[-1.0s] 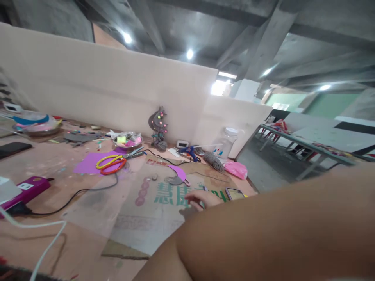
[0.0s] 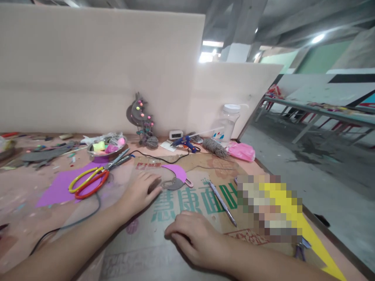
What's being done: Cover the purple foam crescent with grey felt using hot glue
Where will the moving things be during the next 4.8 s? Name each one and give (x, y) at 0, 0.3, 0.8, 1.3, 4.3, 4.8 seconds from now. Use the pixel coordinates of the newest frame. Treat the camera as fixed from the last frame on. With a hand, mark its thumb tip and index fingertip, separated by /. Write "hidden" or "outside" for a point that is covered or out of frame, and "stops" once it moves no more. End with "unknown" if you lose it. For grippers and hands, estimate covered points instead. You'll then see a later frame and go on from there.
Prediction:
purple foam crescent with grey tip: (176, 173) (177, 173) (158, 161) (194, 193) (183, 178) hidden
lilac pen: (222, 202) (222, 202) (219, 190) (205, 167) (121, 181) hidden
smartphone: (261, 208) (261, 208) (261, 208) (261, 208) (265, 190) (267, 185)
left hand: (161, 186)/(162, 179) (179, 187)/(174, 181) (158, 175)/(158, 177) (172, 203)/(177, 202) (169, 191)/(166, 190) unknown
right hand: (175, 234)/(166, 237) (177, 231)/(170, 233) (222, 200)/(216, 189) (209, 171)/(202, 166) (268, 205)/(284, 180) (246, 199)/(238, 187)

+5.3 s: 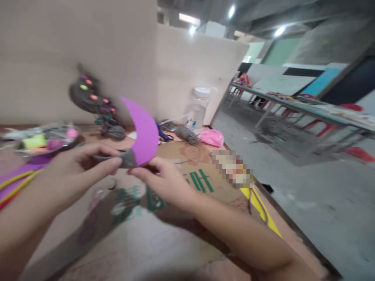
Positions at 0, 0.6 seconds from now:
right hand: (129, 170)/(125, 171) (133, 148)/(130, 132)

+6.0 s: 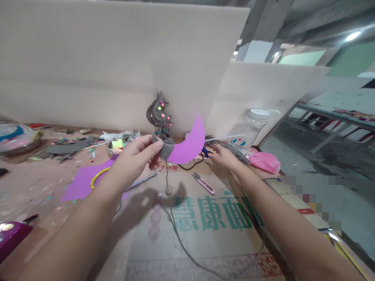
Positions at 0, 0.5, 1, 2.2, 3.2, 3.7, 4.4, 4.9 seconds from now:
purple foam crescent with grey tip: (189, 148) (189, 148) (196, 159) (196, 164) (197, 167) (198, 167) (196, 175) (199, 160)
blue hot glue gun: (206, 148) (209, 143) hidden (229, 188) (229, 184) (230, 182) (231, 178) (250, 169)
grey yarn strand: (178, 234) (180, 231) (187, 238) stops
left hand: (163, 142)/(162, 150) (164, 143)/(162, 151) (176, 155)/(169, 162) (182, 162)/(174, 167) (183, 163)/(175, 168) (182, 163)/(176, 168) (184, 165)/(178, 169) (181, 158)/(175, 164)
right hand: (208, 152)/(209, 146) (199, 144)/(199, 145) unknown

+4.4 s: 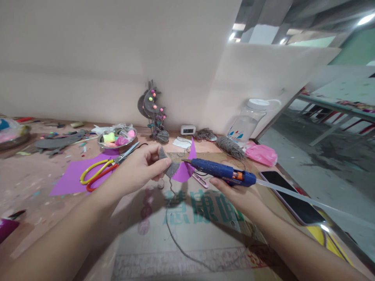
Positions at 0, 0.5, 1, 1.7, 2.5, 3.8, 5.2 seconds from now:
purple foam crescent with grey tip: (184, 169) (188, 153) (208, 167) (205, 168) (205, 170) (207, 168) (210, 163)
blue hot glue gun: (222, 172) (241, 162) (240, 162) (236, 164) hidden (237, 165) (242, 160)
grey yarn strand: (173, 238) (172, 236) (179, 244) stops
left hand: (171, 158)/(165, 163) (168, 152)/(163, 157) (189, 181)/(187, 179) (188, 175)/(189, 179) (189, 181)/(187, 186) (186, 177)/(188, 177) (188, 171)/(185, 170)
right hand: (211, 177)/(209, 178) (225, 167)/(217, 170) (219, 171)/(219, 176) (214, 170)/(217, 174) unknown

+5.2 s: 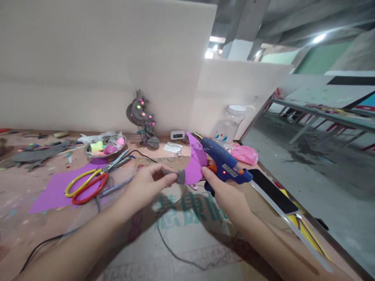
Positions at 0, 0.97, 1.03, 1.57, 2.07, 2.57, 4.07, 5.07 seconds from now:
purple foam crescent with grey tip: (195, 165) (157, 127) (155, 125) (156, 123) (156, 127) (166, 139) (184, 199) (185, 207)
blue hot glue gun: (221, 160) (197, 131) (199, 127) (204, 126) (182, 140) hidden (176, 148) (176, 148)
grey yarn strand: (167, 247) (157, 211) (156, 208) (155, 206) (148, 208) (156, 207) (195, 229) (197, 231)
right hand: (203, 166)/(203, 170) (189, 132)/(187, 136) (194, 128)/(190, 133) (199, 129)/(198, 131) (176, 143)/(176, 142) (176, 149)/(176, 148) (184, 208)/(184, 205) (188, 199)/(188, 198)

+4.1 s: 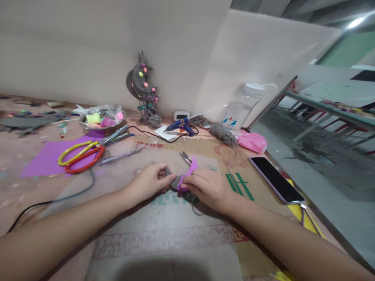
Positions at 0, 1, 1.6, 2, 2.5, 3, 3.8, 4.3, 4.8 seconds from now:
purple foam crescent with grey tip: (186, 178) (186, 186) (184, 188) (183, 189) (184, 190) (190, 193) (192, 193) (193, 190) (187, 169)
grey yarn strand: (196, 207) (197, 210) (196, 210) (196, 209) (196, 206) (221, 208) (227, 176) (226, 175) (225, 166)
left hand: (177, 175)/(171, 180) (174, 177)/(172, 180) (175, 178)/(173, 181) (174, 174)/(171, 179) (173, 175)/(171, 180) (172, 172)/(171, 178) (175, 174)/(173, 179) (175, 174)/(173, 180) (169, 164)/(165, 170)
right hand: (185, 186)/(186, 184) (190, 178)/(189, 178) (189, 179)/(188, 178) (188, 179)/(186, 179) (191, 175)/(189, 176) (197, 165)/(194, 165) (185, 188)/(179, 175) (184, 177)/(185, 179) (193, 171)/(192, 180)

